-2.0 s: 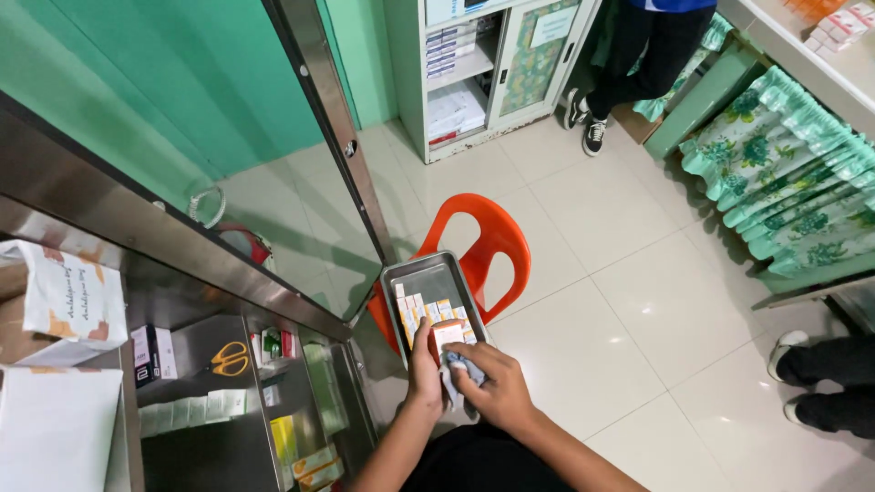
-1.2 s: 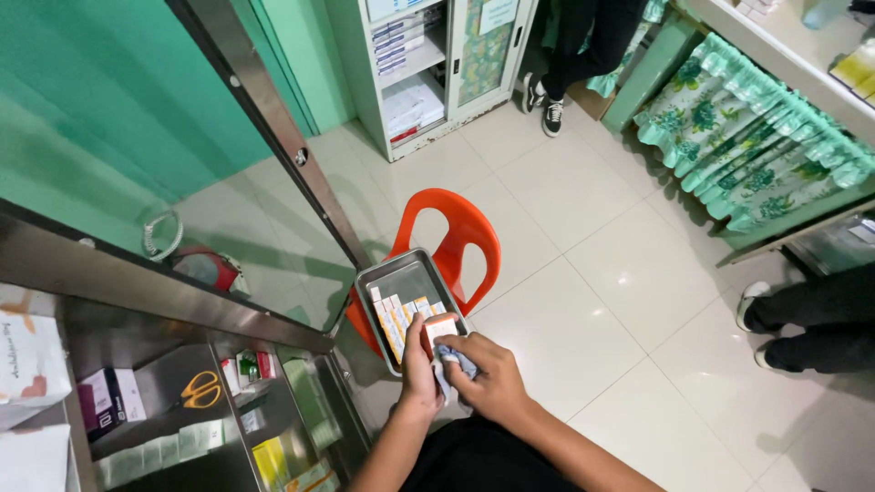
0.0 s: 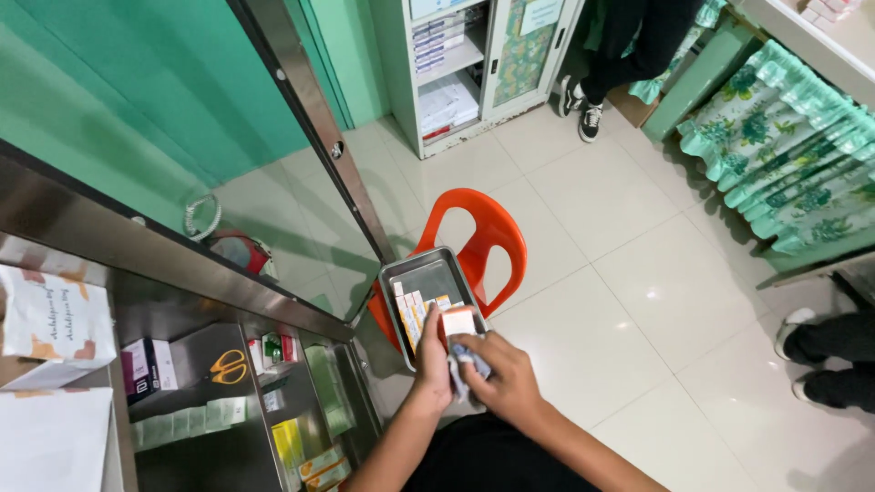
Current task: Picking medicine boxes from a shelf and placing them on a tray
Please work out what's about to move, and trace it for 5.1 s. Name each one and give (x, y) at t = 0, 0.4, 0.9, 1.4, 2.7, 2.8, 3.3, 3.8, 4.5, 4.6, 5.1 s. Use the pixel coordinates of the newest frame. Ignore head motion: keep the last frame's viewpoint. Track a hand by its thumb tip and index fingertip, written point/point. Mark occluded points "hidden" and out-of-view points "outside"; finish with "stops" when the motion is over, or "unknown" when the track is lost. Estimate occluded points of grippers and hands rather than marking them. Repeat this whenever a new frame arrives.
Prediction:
blue-grey cloth: (466, 365) (468, 366) (472, 359) (486, 338) (522, 372) (534, 380) (609, 378) (597, 386) (574, 372) (570, 372) (557, 363)
orange and white medicine box: (458, 325) (460, 325) (461, 332) (469, 363) (497, 359) (520, 345) (567, 369) (551, 375) (531, 370) (526, 377) (511, 361)
left hand: (437, 307)/(476, 312) (439, 306)/(475, 312) (441, 313)/(470, 311) (450, 321)/(473, 314) (491, 327)/(517, 338) (502, 325)/(534, 339) (574, 327)/(604, 351) (560, 330)/(586, 356) (529, 329)/(552, 346) (526, 330)/(550, 345) (508, 319)/(538, 333)
right hand: (467, 355)/(458, 336) (468, 357)/(459, 337) (468, 347)/(459, 329) (477, 337)/(470, 319) (519, 365)/(513, 343) (530, 373)/(527, 350) (594, 373)/(605, 353) (580, 372)/(592, 350) (561, 368)/(563, 344) (563, 362)/(565, 339) (548, 356)/(551, 333)

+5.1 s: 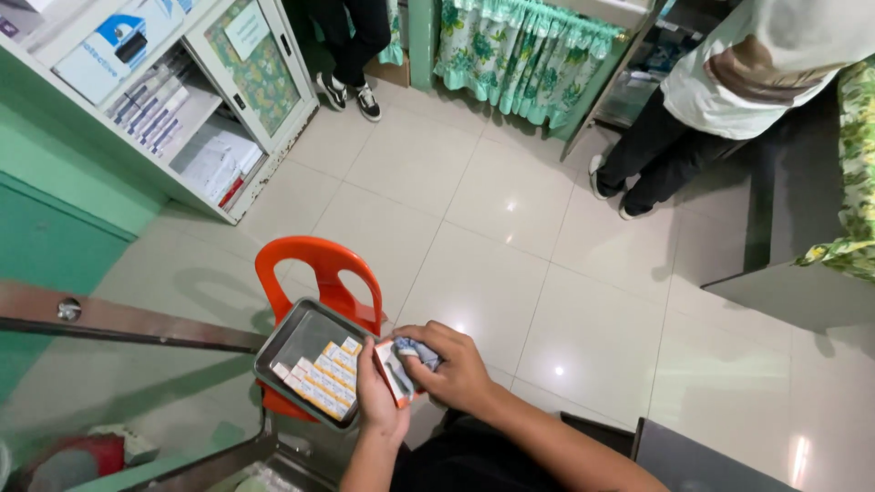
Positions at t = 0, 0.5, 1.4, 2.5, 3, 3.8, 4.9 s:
blue-grey cloth: (417, 354) (396, 373) (344, 386) (338, 413) (339, 397) (347, 416) (356, 383)
orange and white medicine box: (395, 372) (382, 346) (342, 410) (307, 394) (314, 392) (329, 393) (339, 390)
left hand: (367, 339)/(403, 329) (356, 337)/(397, 330) (302, 381)/(328, 365) (279, 392)/(304, 369) (284, 396)/(315, 371) (297, 390)/(325, 366) (300, 383)/(325, 372)
right hand: (406, 354)/(395, 333) (393, 369)/(377, 348) (332, 392)/(311, 379) (336, 417)/(321, 377) (330, 406)/(327, 386) (335, 414)/(328, 397) (347, 391)/(343, 368)

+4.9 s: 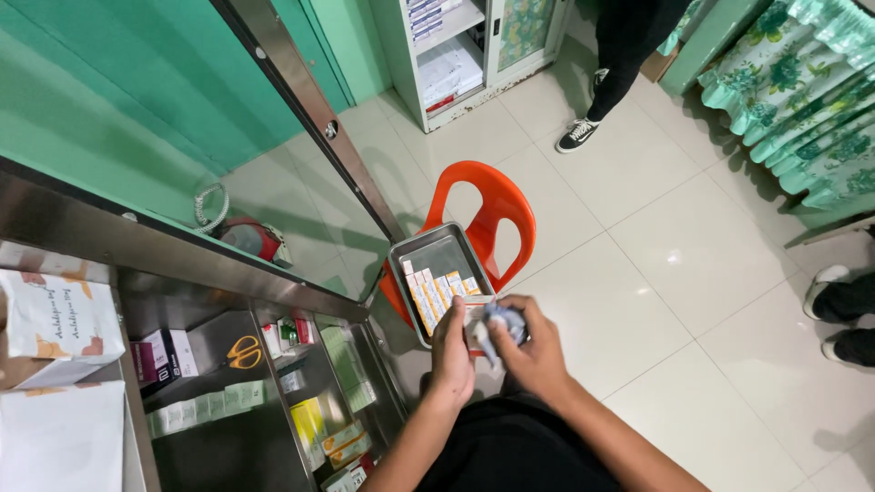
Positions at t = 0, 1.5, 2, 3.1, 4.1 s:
blue-grey cloth: (500, 328) (499, 350) (489, 352) (507, 342) (507, 346)
right hand: (489, 329)/(497, 309) (488, 341)/(493, 322) (480, 348)/(484, 324) (496, 339)/(499, 322) (497, 343)/(496, 327)

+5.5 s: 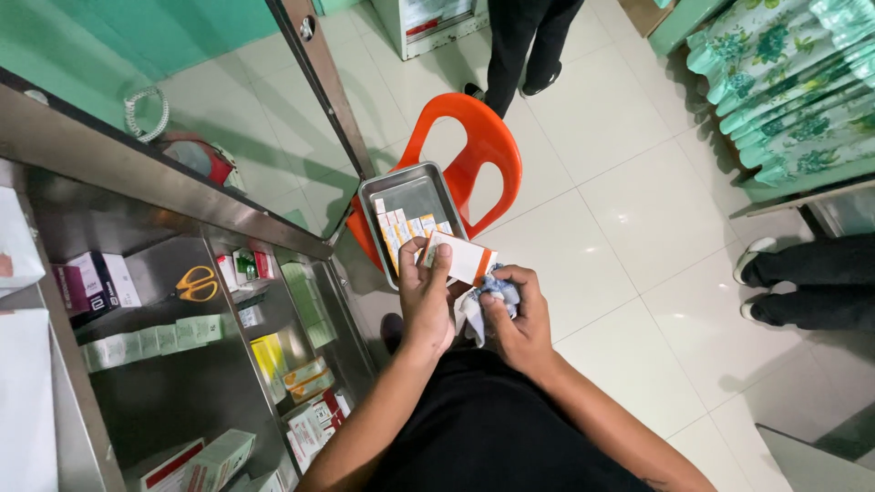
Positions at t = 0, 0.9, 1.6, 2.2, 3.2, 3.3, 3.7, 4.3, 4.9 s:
blue-grey cloth: (488, 299) (487, 268) (455, 256) (323, 210) outside outside outside outside outside
orange and white medicine box: (458, 257) (446, 245) (426, 242) (221, 275) hidden hidden hidden hidden hidden
left hand: (443, 247)/(429, 242) (463, 256)/(448, 230) (440, 249)/(443, 227) (239, 289)/(206, 266) unknown
right hand: (486, 295)/(497, 275) (474, 254)/(482, 236) (444, 248)/(449, 231) (304, 206)/(303, 198) unknown

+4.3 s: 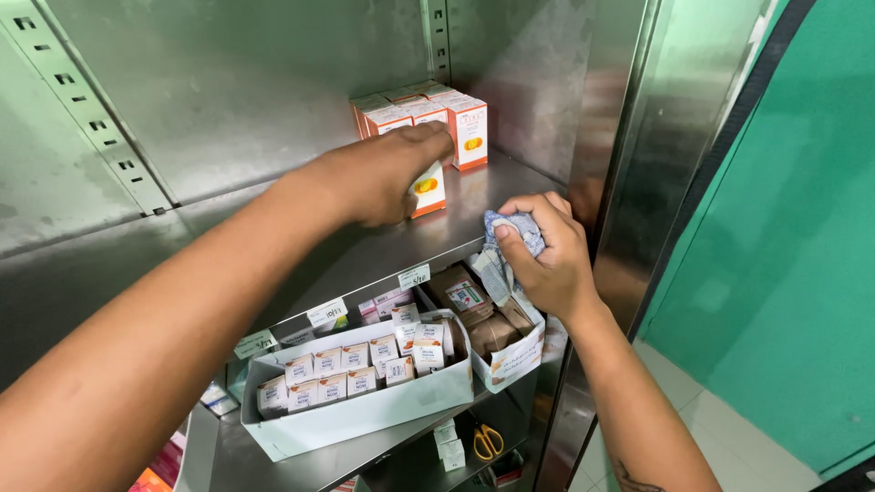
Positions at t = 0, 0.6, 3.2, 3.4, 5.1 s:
blue-grey cloth: (509, 243) (502, 250) hidden hidden outside
orange and white medicine box: (425, 187) (428, 163) hidden hidden hidden
left hand: (402, 199)/(440, 157) (408, 168)/(436, 154) outside outside unknown

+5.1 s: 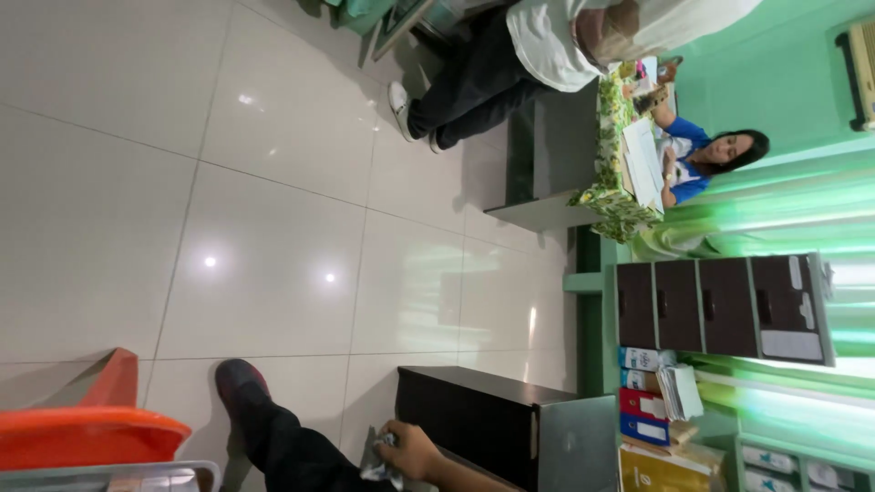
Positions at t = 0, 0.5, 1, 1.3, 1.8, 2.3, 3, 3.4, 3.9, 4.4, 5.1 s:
blue-grey cloth: (381, 458) (339, 479) outside outside outside outside outside outside outside outside outside
right hand: (379, 444)/(383, 439) (334, 470)/(337, 466) outside outside outside outside outside outside outside outside outside

